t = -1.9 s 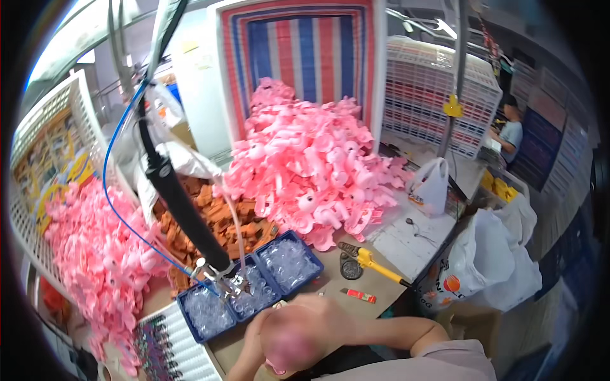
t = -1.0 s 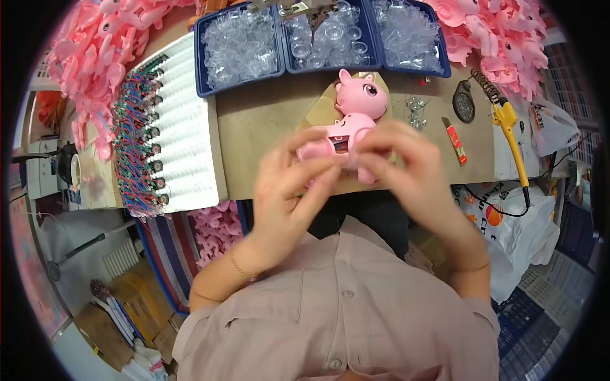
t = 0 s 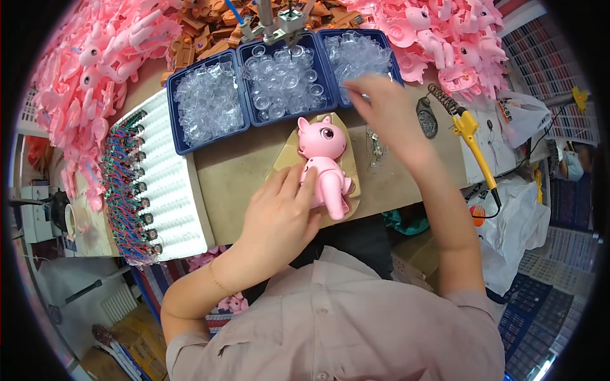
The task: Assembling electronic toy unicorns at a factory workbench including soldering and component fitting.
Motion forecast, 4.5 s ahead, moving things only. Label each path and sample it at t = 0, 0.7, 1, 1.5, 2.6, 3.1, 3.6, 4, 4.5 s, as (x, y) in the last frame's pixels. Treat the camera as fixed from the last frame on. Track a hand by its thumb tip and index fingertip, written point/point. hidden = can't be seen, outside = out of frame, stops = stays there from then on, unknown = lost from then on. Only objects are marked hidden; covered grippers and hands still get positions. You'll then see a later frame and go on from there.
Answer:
assembled pink toy unicorn: (321, 167) (266, 200) (254, 203) (282, 205) (249, 253) hidden hidden hidden hidden
left hand: (304, 207)/(312, 170) (270, 242)/(279, 206) (257, 256)/(255, 199) (301, 275)/(272, 209) (229, 257)/(268, 233) (227, 279)/(228, 282) (203, 189)/(194, 189) outside (224, 13)/outside
right hand: (349, 104)/(344, 95) (310, 225)/(311, 222) (286, 235)/(290, 229) (277, 270)/(273, 203) (255, 303)/(213, 208) (306, 215)/(300, 204) outside/(360, 3) (378, 3)/(380, 2) outside

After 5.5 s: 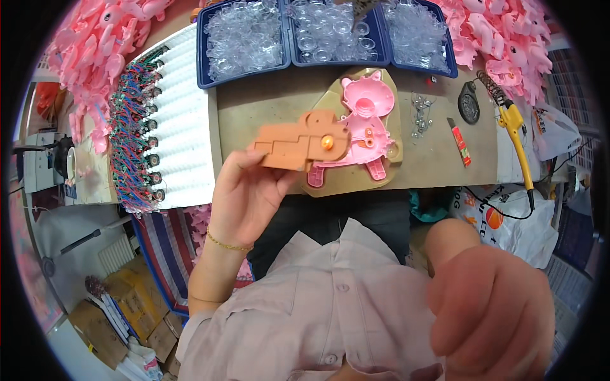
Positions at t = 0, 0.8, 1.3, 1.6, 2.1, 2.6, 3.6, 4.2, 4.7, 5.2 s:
orange plastic gearbox: (303, 143) (323, 148) (347, 132) (351, 172) (362, 149) (362, 136) stops
wire harness with small speaker: hidden hidden hidden hidden hidden hidden (205, 132) (249, 127) (270, 127) (269, 133)
left hand: (252, 152)/(281, 131) (309, 136)/(321, 133) (338, 157)/(338, 130) (324, 194)/(340, 152) (341, 179)/(327, 137) (138, 87)/(129, 83) (191, 128)/(187, 126) (260, 149)/(235, 117) (279, 149)/(264, 119) (277, 148)/(277, 129)
right hand: outside (361, 171)/(359, 158) (373, 146)/(388, 126) (380, 188)/(378, 140) (414, 133)/(413, 116) (407, 145)/(407, 149) (226, 149)/(219, 126) (287, 141)/(290, 123) (292, 121)/(290, 100) (301, 177)/(292, 173)

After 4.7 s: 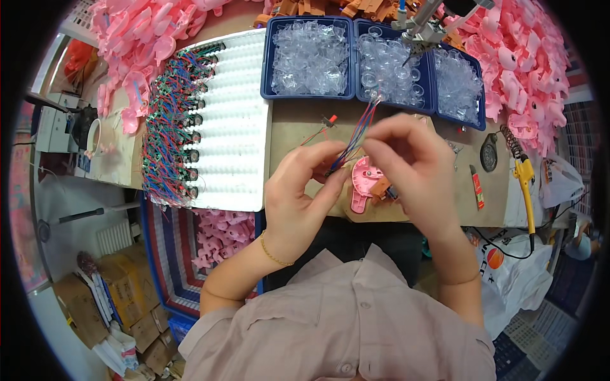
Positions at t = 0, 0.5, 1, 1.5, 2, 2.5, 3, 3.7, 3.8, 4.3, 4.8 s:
wire harness with small speaker: (345, 152) (341, 157) (339, 226) (331, 234) (318, 150) hidden hidden hidden hidden hidden hidden
white woven sack with orange logo: (505, 265) (505, 265) (505, 265) (505, 265) (505, 265) (505, 265) (505, 265) (505, 258) (503, 259) (500, 249) (490, 260)
left hand: (344, 173)/(339, 143) (340, 172)/(345, 154) (331, 223)/(356, 207) (315, 235)/(313, 232) (306, 163)/(307, 154) (323, 122)/(324, 115) (349, 119)/(340, 114) (269, 98)/(279, 96) (271, 91)/(278, 91) (301, 100)/(305, 103) (342, 99)/(343, 105)
right hand: (368, 152)/(371, 134) (366, 202)/(363, 198) (354, 190)/(361, 196) (339, 185)/(334, 178) (398, 216)/(403, 206) (440, 225)/(444, 221) (415, 242)/(421, 243) (529, 288)/(527, 289) (527, 285)/(527, 288) (528, 269)/(536, 277) (516, 259)/(516, 260)

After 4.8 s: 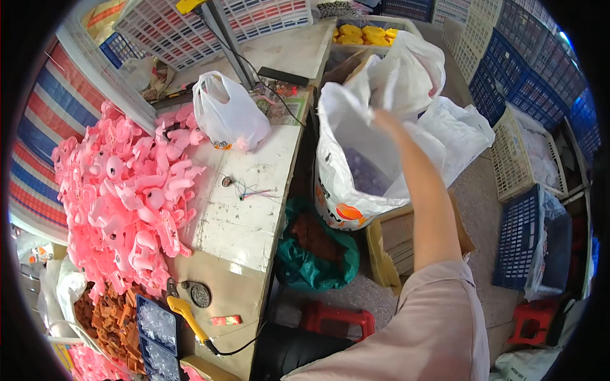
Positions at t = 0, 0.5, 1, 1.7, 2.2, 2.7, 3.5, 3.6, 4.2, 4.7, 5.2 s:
yellow soldering gun: (182, 311) (182, 311) (182, 311) (178, 308) (189, 350) outside outside outside outside outside outside
white woven sack with orange logo: (362, 162) (338, 167) (332, 184) (286, 296) stops
right hand: (354, 128)/(356, 125) (353, 140)/(353, 138) (354, 205)/(352, 197) (201, 289)/(191, 262) (196, 319)/(186, 296) outside outside outside outside outside outside

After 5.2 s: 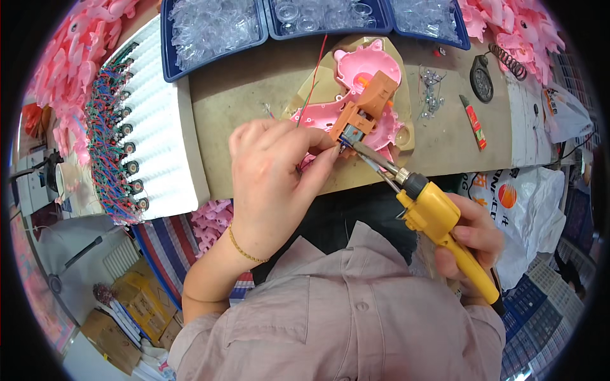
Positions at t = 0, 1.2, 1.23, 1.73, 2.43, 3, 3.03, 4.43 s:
wire harness with small speaker: (294, 118) (299, 127) (300, 128) (284, 135) (275, 126) (275, 117) (276, 118) (330, 145)
yellow soldering gun: (431, 211) (476, 202) (479, 201) (470, 139) (478, 201) (429, 228) (429, 228) (509, 181)
left hand: (328, 152)/(322, 149) (318, 144)/(303, 90) (321, 145)/(308, 93) (349, 169)/(348, 153) (332, 156)/(331, 146) (333, 155)/(333, 146) (333, 155)/(333, 146) (354, 129)/(370, 96)
right hand: (431, 264)/(459, 232) (477, 260)/(504, 207) (478, 260)/(506, 206) (419, 184)/(443, 169) (486, 253)/(501, 189) (419, 280)/(465, 238) (419, 278)/(463, 239) (516, 206)/(526, 183)

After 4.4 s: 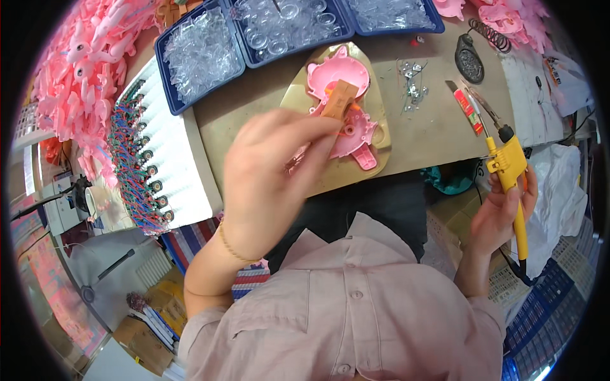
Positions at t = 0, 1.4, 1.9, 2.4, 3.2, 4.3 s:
orange plastic gearbox: (334, 112) (315, 120) (313, 122) (312, 125) (299, 121) (308, 55)
wire harness with small speaker: (297, 156) hidden hidden hidden hidden (239, 96)
yellow soldering gun: (508, 164) (419, 187) (412, 196) (464, 155) (558, 142) (558, 142)
left hand: (319, 139)/(325, 108) (328, 150)/(323, 146) unknown
right hand: (515, 191)/(527, 164) (417, 238)/(452, 193) (425, 226)/(421, 186) (466, 195)/(483, 154) (417, 106)/(418, 100) (352, 35)/(340, 17)

